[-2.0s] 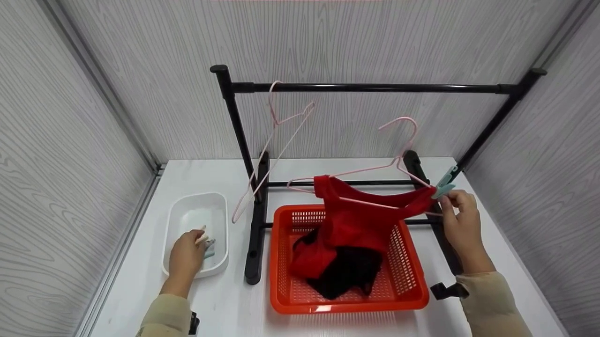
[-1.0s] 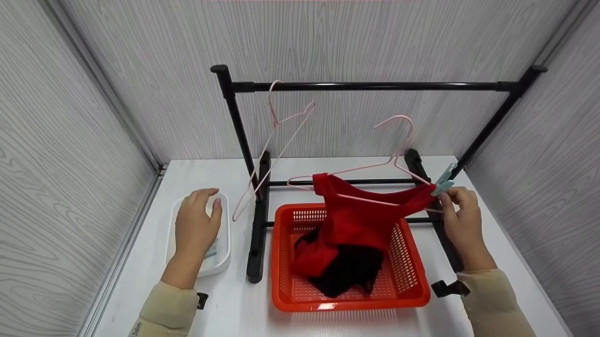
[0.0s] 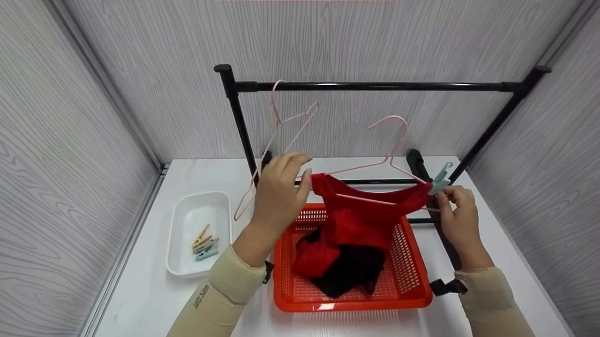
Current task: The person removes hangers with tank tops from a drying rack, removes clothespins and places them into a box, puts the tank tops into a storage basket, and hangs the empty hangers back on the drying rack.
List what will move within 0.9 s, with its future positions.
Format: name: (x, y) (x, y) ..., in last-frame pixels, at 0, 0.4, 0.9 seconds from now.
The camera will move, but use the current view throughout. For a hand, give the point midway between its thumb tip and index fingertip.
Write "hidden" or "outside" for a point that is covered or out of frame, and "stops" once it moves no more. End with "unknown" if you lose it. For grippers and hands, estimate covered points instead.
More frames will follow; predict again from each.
red tank top: (361, 216) (361, 217) (373, 224)
left hand: (304, 159) (337, 154) (382, 163)

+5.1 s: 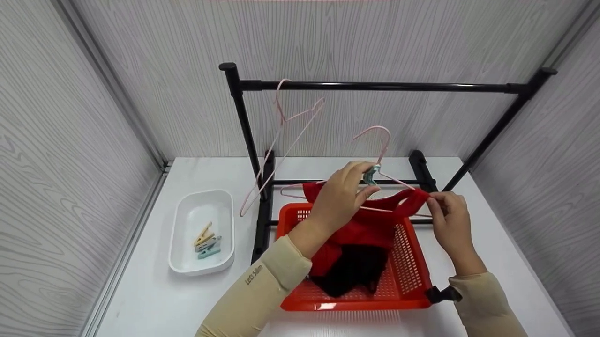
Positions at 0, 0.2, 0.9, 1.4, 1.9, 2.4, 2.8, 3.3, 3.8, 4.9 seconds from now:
teal clothespin: (371, 175) (351, 171) (269, 166) (228, 181) (208, 203) (209, 220) (208, 226) hidden hidden hidden
left hand: (371, 172) (351, 168) (268, 161) (229, 176) (210, 196) (207, 215) (206, 222) (209, 225) (209, 225) (220, 189)

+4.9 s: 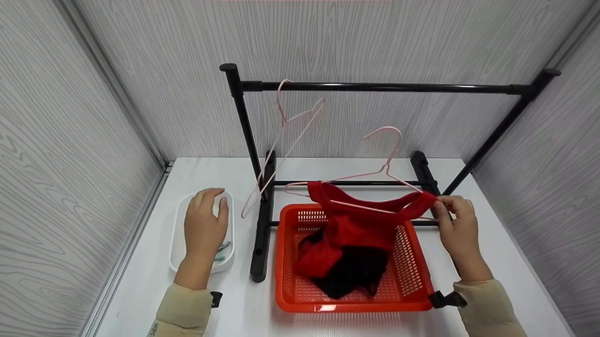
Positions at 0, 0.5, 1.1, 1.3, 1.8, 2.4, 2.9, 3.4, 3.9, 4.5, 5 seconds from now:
pink wire hanger: (380, 188) (380, 189) (377, 189) (376, 191) (373, 192) (372, 194) (372, 192) (375, 194) (379, 195) (387, 196) (392, 194)
left hand: (220, 190) (255, 182) (296, 185) (300, 185) (306, 186) (308, 190) (307, 190) (309, 190) (311, 192) (299, 188) (288, 188)
right hand: (432, 197) (431, 198) (429, 198) (427, 199) (426, 200) (426, 199) (427, 189) (404, 183) (398, 185) (406, 187) (413, 186)

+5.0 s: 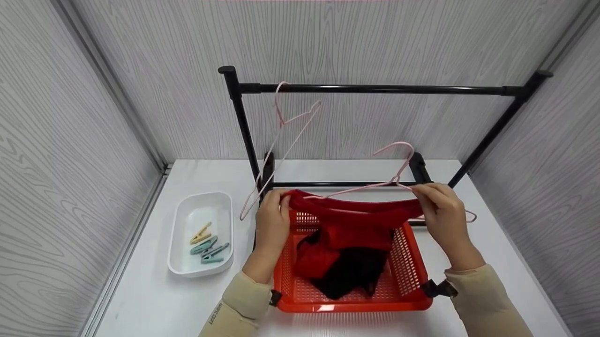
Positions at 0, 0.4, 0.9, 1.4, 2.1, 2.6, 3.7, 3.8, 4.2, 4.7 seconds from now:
pink wire hanger: (389, 195) (392, 194) (388, 193) (387, 192) (384, 193) (380, 195) (372, 195) (370, 194) (368, 194) (362, 193)
left hand: (286, 189) (283, 194) (289, 206) (305, 221) (312, 199) (320, 191) (314, 193) (314, 193) (312, 193) (306, 193)

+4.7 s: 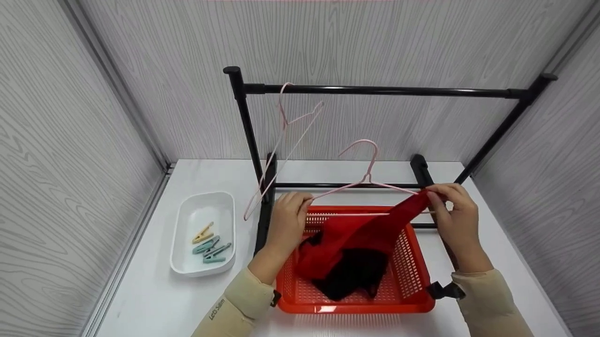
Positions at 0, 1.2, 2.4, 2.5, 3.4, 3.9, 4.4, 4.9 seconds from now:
red tank top: (359, 233) (361, 233) (357, 241) stops
pink wire hanger: (366, 195) (349, 192) (349, 189) (349, 188) (351, 191) (352, 193) (353, 195) (356, 197)
left hand: (310, 194) (291, 194) (291, 193) (292, 194) (295, 195) (295, 196) stops
right hand: (423, 186) (451, 189) (387, 214) (382, 218) (391, 214) (413, 196) (411, 188) (410, 191)

